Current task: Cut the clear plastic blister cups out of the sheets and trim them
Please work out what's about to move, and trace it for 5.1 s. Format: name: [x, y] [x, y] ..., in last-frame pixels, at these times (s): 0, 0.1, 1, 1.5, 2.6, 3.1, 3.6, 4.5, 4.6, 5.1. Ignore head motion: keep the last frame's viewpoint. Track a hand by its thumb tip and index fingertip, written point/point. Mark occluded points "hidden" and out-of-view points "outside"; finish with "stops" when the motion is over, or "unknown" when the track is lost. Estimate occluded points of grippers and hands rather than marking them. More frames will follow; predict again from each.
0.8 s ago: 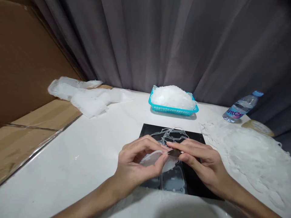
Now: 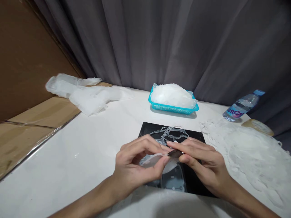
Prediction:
translucent plastic blister cup: [160, 162] [160, 162] [165, 164] [165, 163] [165, 163] [165, 163] [165, 163] [165, 162] [164, 161] [166, 158]
left hand: [167, 156]/[166, 161] [168, 156]/[166, 161] [170, 158]/[169, 164] [170, 156]/[167, 164] [170, 158]/[169, 161] [169, 155]/[169, 158] [168, 157]/[171, 156] [168, 158]/[172, 155] [168, 158]/[172, 155] [165, 161]/[171, 154]
right hand: [181, 159]/[170, 143] [181, 158]/[171, 144] [183, 159]/[172, 143] [183, 155]/[172, 142] [182, 158]/[172, 142] [185, 157]/[175, 141] stops

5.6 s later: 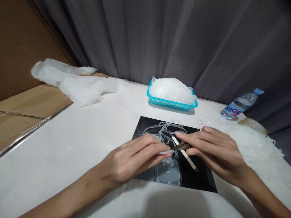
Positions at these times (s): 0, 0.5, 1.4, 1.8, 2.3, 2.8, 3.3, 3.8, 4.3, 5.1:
translucent plastic blister cup: [165, 153] [165, 155] [164, 155] [164, 155] [165, 155] [163, 159] stops
pink-handled thread snips: [182, 147] [179, 151] stops
left hand: [163, 157]/[169, 151] [161, 159]/[170, 152] [165, 159]/[170, 153] [166, 160]/[171, 153] [166, 160]/[169, 153] [168, 159]/[171, 155] [168, 158]/[171, 155] [169, 160]/[173, 156] [168, 160]/[172, 156] [169, 160]/[171, 155]
right hand: [190, 149]/[178, 133] [187, 153]/[175, 139] [186, 153]/[176, 139] [187, 154]/[177, 139] [188, 154]/[178, 139] [187, 152]/[177, 138] [189, 154]/[177, 139] stops

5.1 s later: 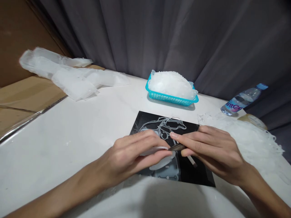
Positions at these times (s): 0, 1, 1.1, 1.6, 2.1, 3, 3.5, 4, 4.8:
translucent plastic blister cup: [160, 157] [168, 150] [168, 149] [168, 145] [166, 143] [168, 140] hidden hidden hidden
pink-handled thread snips: [177, 147] [190, 165] [189, 166] [185, 173] [182, 170] [185, 149] [215, 131] [238, 118] [186, 113]
clear plastic blister sheet: [162, 171] [162, 171] [162, 171] [162, 171] [162, 171] [162, 171] [155, 153] [156, 149] [153, 149]
translucent plastic blister cup: hidden hidden hidden hidden hidden [151, 140] [151, 140] [151, 134] [147, 135]
left hand: [166, 156]/[169, 151] [157, 157]/[169, 152] [156, 155]/[168, 151] [156, 150]/[162, 153] [151, 154]/[161, 158] [166, 148]/[166, 135] [157, 143]/[151, 133] [155, 140]/[148, 118] [144, 145]/[153, 129]
right hand: [186, 150]/[174, 137] [190, 150]/[177, 149] [189, 152]/[177, 150] [188, 152]/[180, 153] [189, 157]/[179, 157] [183, 144]/[181, 149] unknown

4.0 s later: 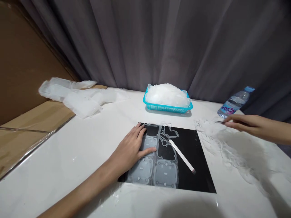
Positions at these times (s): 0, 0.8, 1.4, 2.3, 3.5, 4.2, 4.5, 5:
pink-handled thread snips: [225, 122] [184, 120] [181, 120] [183, 122] stops
white craft knife: [181, 156] [181, 156] [181, 156] [196, 168] [163, 151] [170, 162] [167, 165] [165, 167]
clear plastic blister sheet: [156, 158] [153, 158] [154, 157] [158, 157] [157, 157] [154, 163] stops
left hand: [155, 149]/[148, 129] [145, 154]/[152, 138] [147, 156]/[155, 135] [153, 165]/[158, 138] [153, 164]/[159, 139] [151, 164]/[157, 137] [150, 164]/[157, 137] [152, 165]/[155, 130]
right hand: [199, 129]/[197, 122] [187, 125]/[181, 115] [185, 124]/[180, 119] [192, 159]/[179, 140] [173, 144]/[164, 140] [162, 160]/[153, 153] [156, 163]/[152, 161] [154, 161]/[151, 159]

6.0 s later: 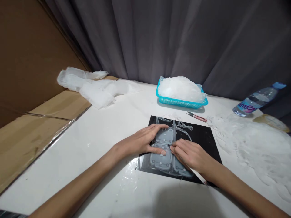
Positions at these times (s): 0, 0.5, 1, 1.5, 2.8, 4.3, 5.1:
white craft knife: [190, 166] [181, 162] [184, 157] [216, 117] [192, 139] [199, 153] [197, 160]
clear plastic blister sheet: [172, 156] [171, 157] [168, 150] [166, 145] [170, 153] stops
translucent plastic blister cup: [165, 136] [164, 136] [162, 130] [192, 107] [161, 132] [164, 132] [163, 134]
left hand: [166, 155]/[169, 127] [166, 154]/[169, 125] [167, 136]/[158, 144] [164, 139]/[154, 149] [169, 127]/[163, 127] [171, 132]/[167, 129] [173, 141]/[166, 131]
right hand: [175, 151]/[172, 153] [168, 148]/[163, 140] [170, 141]/[166, 132] [201, 104]/[197, 106] [178, 127]/[178, 127] [175, 142]/[176, 146] [176, 141]/[175, 145]

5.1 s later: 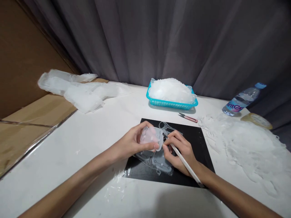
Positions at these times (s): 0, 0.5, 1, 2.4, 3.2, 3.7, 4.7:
white craft knife: [186, 165] [188, 160] [179, 151] [183, 154] [186, 164] [188, 165] [186, 158]
translucent plastic blister cup: [151, 139] [145, 141] [149, 142] [121, 121] [152, 149] [152, 150] [156, 144]
left hand: [161, 146]/[154, 136] [150, 149]/[149, 140] [158, 146]/[152, 141] [135, 119]/[132, 122] [161, 141]/[159, 146] [160, 142]/[153, 141] [152, 129]/[153, 137]
right hand: [166, 145]/[164, 150] [169, 142]/[167, 145] [158, 148]/[157, 138] [164, 145]/[165, 150] [168, 149]/[165, 145] [169, 147]/[163, 147] [169, 137]/[169, 143]

